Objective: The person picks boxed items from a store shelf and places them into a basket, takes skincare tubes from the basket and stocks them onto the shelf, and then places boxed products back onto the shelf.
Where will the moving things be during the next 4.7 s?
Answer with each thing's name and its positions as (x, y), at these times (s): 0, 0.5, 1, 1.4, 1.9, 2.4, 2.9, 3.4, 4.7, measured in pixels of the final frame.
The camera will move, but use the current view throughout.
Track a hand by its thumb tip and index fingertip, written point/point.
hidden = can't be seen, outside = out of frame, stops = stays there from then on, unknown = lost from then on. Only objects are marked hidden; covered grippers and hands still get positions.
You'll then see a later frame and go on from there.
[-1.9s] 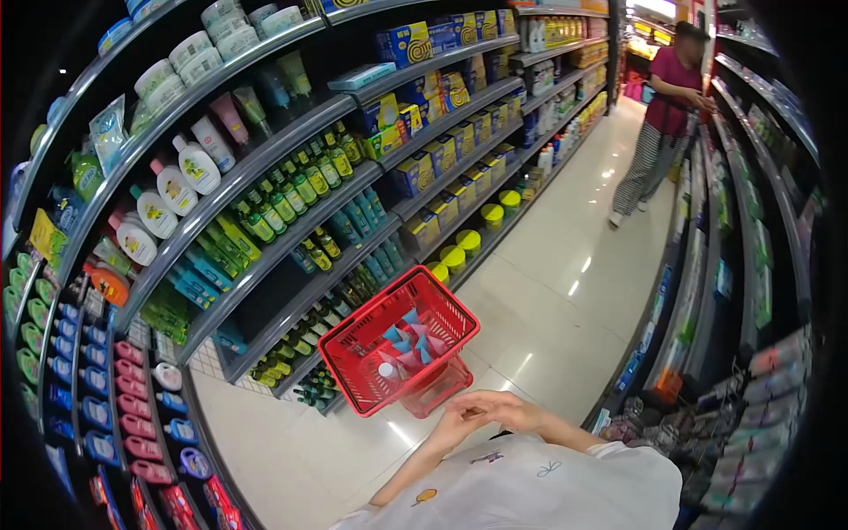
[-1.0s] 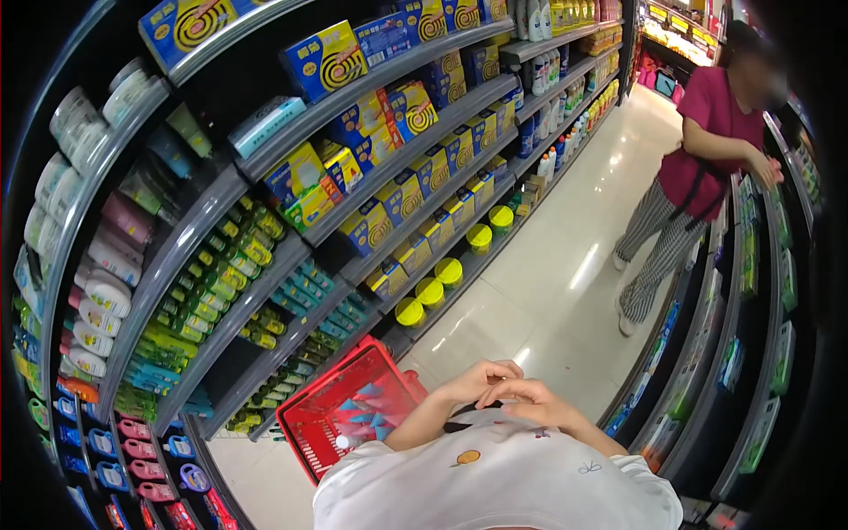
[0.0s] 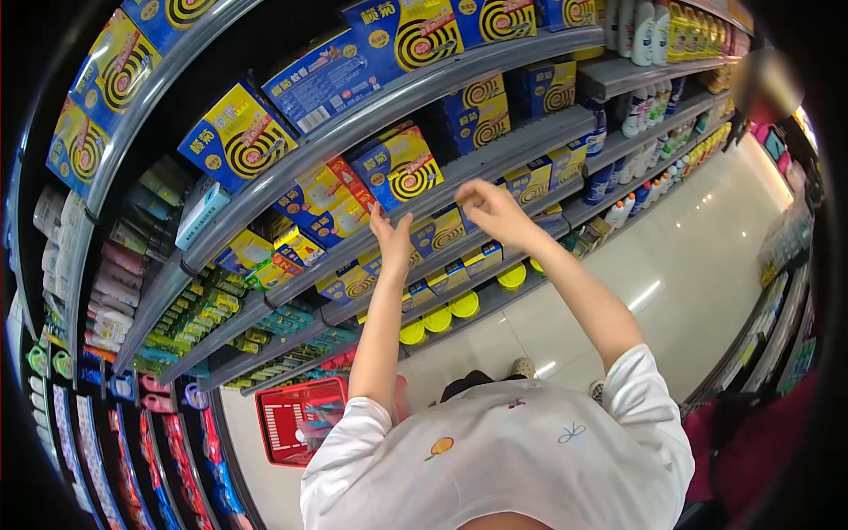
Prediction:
blue and yellow mosquito coil box: (398, 167) (399, 169) (409, 158) (439, 202) (354, 388) (316, 435) (334, 435) (334, 436) (336, 445)
left hand: (409, 213)/(376, 202) (407, 209)/(379, 204) (425, 208)/(393, 196) (446, 267)/(407, 252) (398, 418)/(363, 425) (343, 453)/(335, 456) (336, 452)/(340, 451) (336, 451)/(339, 453) (341, 436)/(341, 442)
right hand: (467, 210)/(463, 197) (420, 174)/(431, 154) (441, 174)/(446, 134) (483, 193)/(464, 177) (390, 351)/(366, 344) (323, 410)/(317, 406) (332, 408)/(336, 407) (330, 415)/(335, 412) (339, 417)/(338, 413)

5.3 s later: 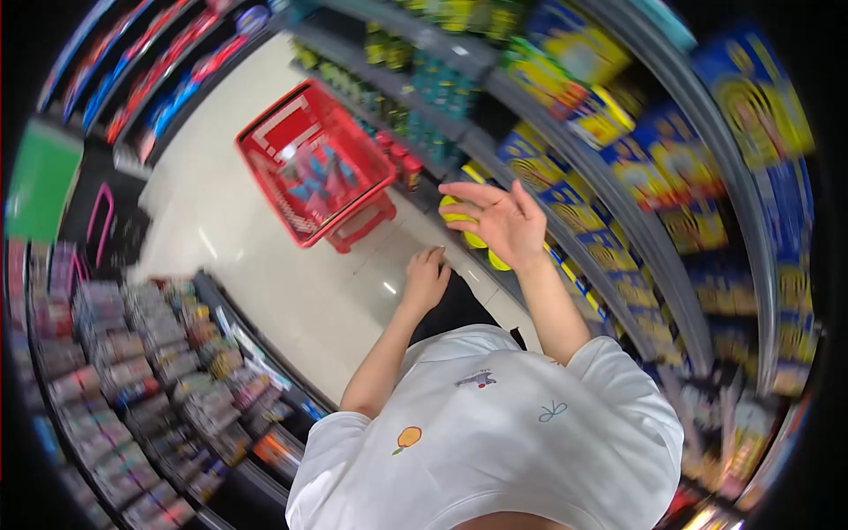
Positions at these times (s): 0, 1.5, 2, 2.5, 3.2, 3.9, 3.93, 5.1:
yellow and blue electric repellent box: (678, 152) (670, 155) (673, 171) (633, 245) (422, 400) (285, 236) (286, 230) (301, 130)
left hand: (448, 266)/(442, 248) (647, 157)/(661, 96) (639, 186)/(649, 115) (582, 265)/(594, 201) (398, 398)/(400, 363) (261, 238)/(262, 226) (262, 233)/(264, 222) (282, 130)/(284, 130)
right hand: (519, 177)/(454, 186) (670, 195)/(704, 196) (658, 218)/(708, 218) (614, 310)/(665, 302) (437, 424)/(442, 415) (300, 245)/(315, 228) (299, 237)/(316, 220) (306, 128)/(320, 119)

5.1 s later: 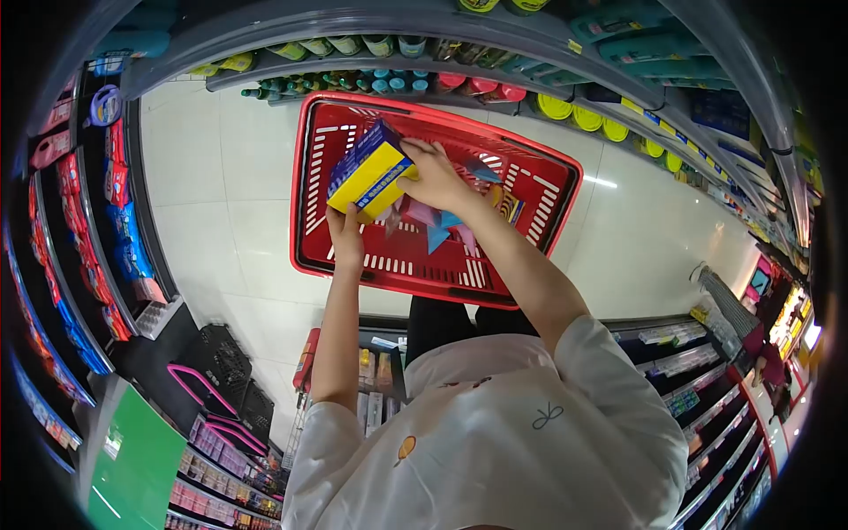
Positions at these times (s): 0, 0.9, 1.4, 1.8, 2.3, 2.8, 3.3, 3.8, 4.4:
blue and yellow mosquito coil box: hidden hidden hidden hidden hidden hidden (712, 287) (345, 187) (365, 167)
left hand: (349, 202)/(341, 192) (385, 249)/(373, 233) (705, 270)/(706, 257) (799, 270)/(802, 256) unknown
right hand: (399, 180)/(398, 143) (521, 309)/(528, 304) (723, 314)/(728, 313) (778, 292)/(783, 294) unknown

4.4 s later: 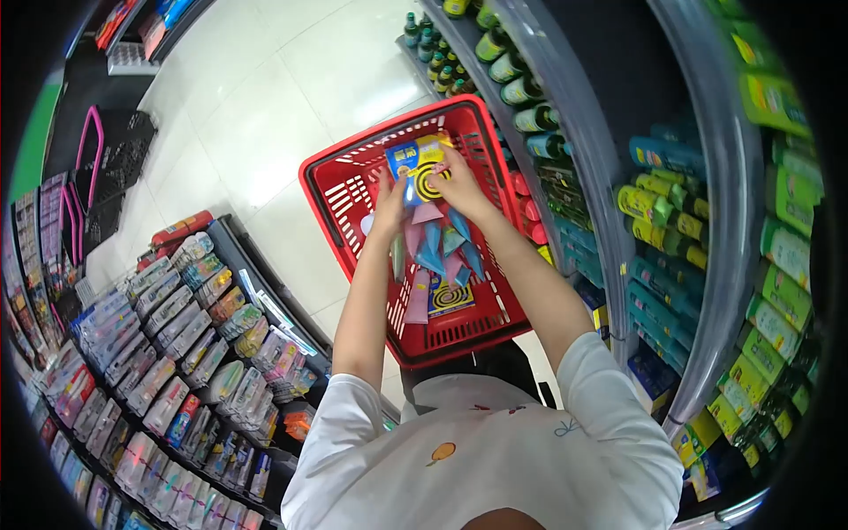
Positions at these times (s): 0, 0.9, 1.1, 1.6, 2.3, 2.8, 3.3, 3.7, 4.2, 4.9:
blue and yellow mosquito coil box: (673, 476) (673, 476) (673, 476) (671, 476) (626, 494) (459, 251) (429, 170) (428, 169) (436, 182) (436, 182)
left hand: (403, 174)/(385, 165) (639, 517)/(653, 512) (663, 506)/(676, 503) (672, 494)/(681, 488) (590, 515)/(606, 527) (424, 322)/(379, 296) (405, 190)/(376, 161) (417, 190)/(399, 169) (622, 521)/(632, 521) (688, 478)/(699, 474)
right hand: (430, 176)/(439, 145) (649, 526)/(657, 510) (655, 519)/(665, 504) (667, 498)/(676, 491) (603, 521)/(637, 513) (498, 291)/(517, 249) (443, 172)/(457, 143) (453, 218)/(463, 181) (619, 508)/(646, 503) (683, 473)/(690, 467)

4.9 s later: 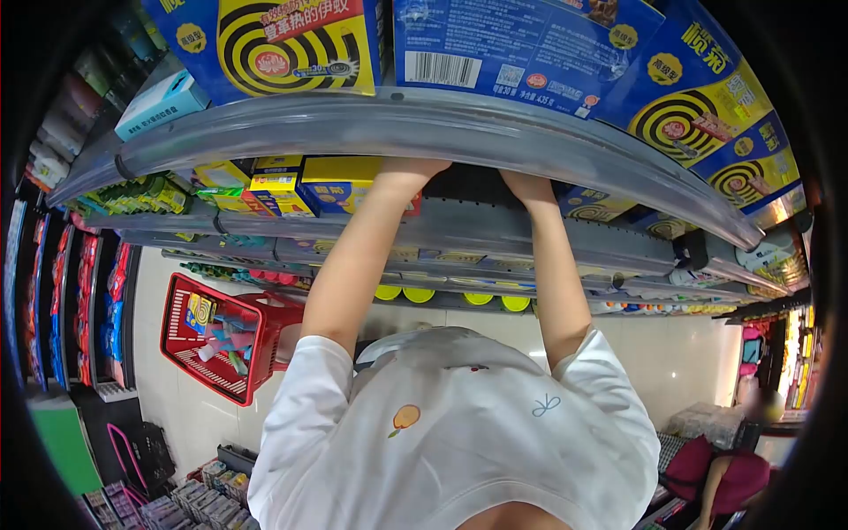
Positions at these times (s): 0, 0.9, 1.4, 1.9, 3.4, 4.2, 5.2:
yellow and blue electric repellent box: hidden (418, 285) (183, 304) stops
yellow and blue electric repellent box: (347, 187) (347, 187) (347, 187) (347, 187) (347, 187) (347, 187) (255, 314)
left hand: (456, 124)/(451, 100) (361, 335)/(335, 293) (165, 345)/(149, 331) (182, 335)/(172, 336) (300, 300)/(307, 293) (368, 229)/(312, 197) (285, 367)/(244, 333)
right hand: (490, 140)/(498, 123) (483, 331)/(512, 290) (201, 317)/(193, 287) (184, 310)/(177, 295) (413, 246)/(387, 233) (404, 220)/(432, 170) (360, 315)/(358, 261)

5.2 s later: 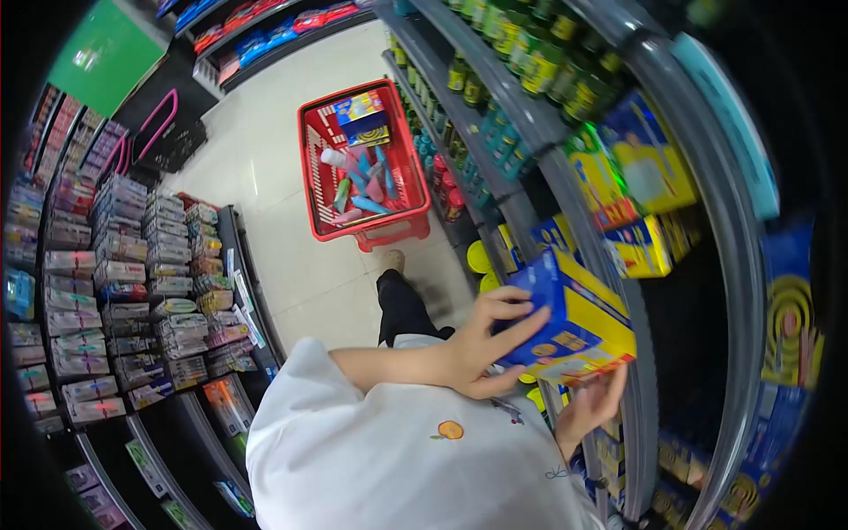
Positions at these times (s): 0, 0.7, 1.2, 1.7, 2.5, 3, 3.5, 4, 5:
yellow and blue electric repellent box: (570, 319) (343, 148) (319, 136) (314, 114) (322, 119) (324, 116) (323, 123) stops
left hand: (518, 368)/(544, 317) (329, 166)/(316, 141) (317, 141)/(321, 121) (305, 119)/(318, 105) (322, 132)/(330, 118) (330, 138)/(333, 118) (421, 187)/(433, 179) (504, 320)/(505, 316) (334, 198)/(337, 201)
right hand: (583, 387)/(619, 355) (364, 163)/(381, 147) (357, 147)/(351, 157) (337, 124)/(327, 131) (336, 131)/(327, 133) (331, 138)/(328, 141) (462, 193)/(458, 192) (524, 309)/(519, 308) (366, 206)/(369, 201)

